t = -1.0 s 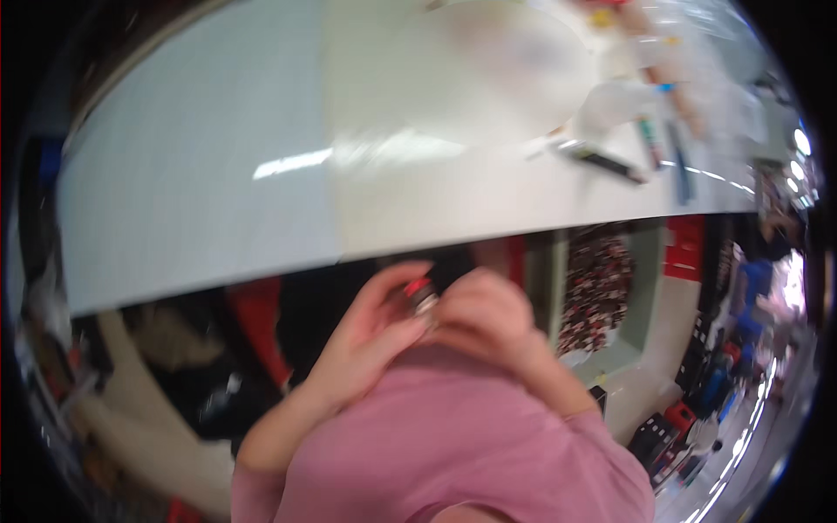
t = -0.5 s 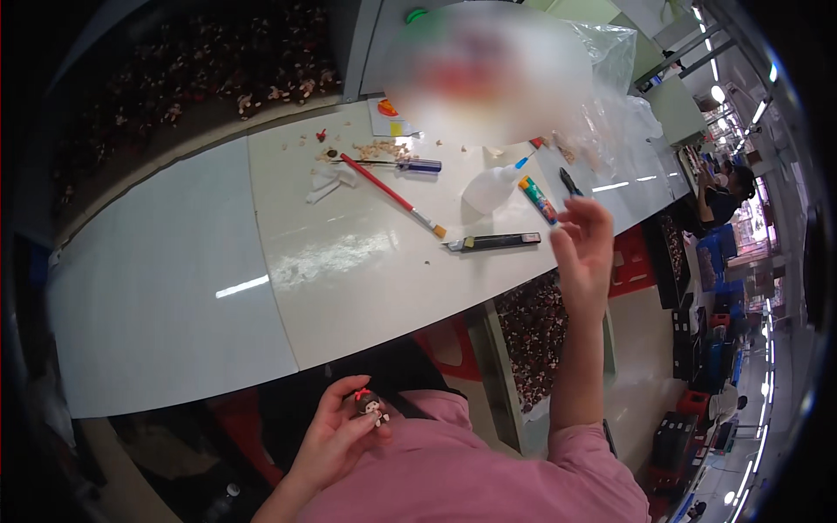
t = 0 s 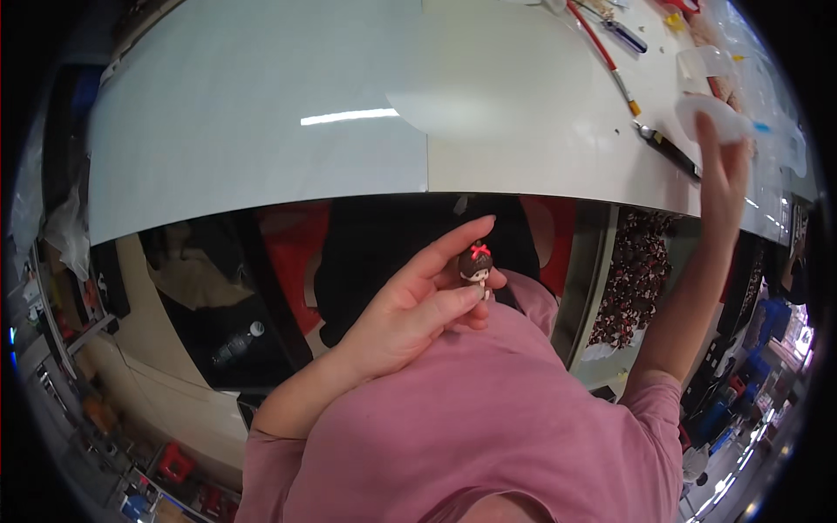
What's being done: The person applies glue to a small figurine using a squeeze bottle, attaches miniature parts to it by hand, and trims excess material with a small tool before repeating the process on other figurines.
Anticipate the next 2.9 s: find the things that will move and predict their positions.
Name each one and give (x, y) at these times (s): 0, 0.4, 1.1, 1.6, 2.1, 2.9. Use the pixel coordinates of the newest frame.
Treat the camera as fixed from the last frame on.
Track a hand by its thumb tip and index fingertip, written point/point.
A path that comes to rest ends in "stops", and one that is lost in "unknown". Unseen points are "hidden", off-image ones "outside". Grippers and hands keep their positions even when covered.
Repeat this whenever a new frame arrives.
white glue bottle with blue nozzle: (715, 120) (629, 279) (563, 291) (563, 289) (559, 289) (542, 287)
right hand: (706, 116)/(704, 103) (601, 302)/(629, 254) (550, 324)/(571, 274) (548, 324)/(570, 273) (545, 322)/(567, 271) (533, 310)/(554, 275)

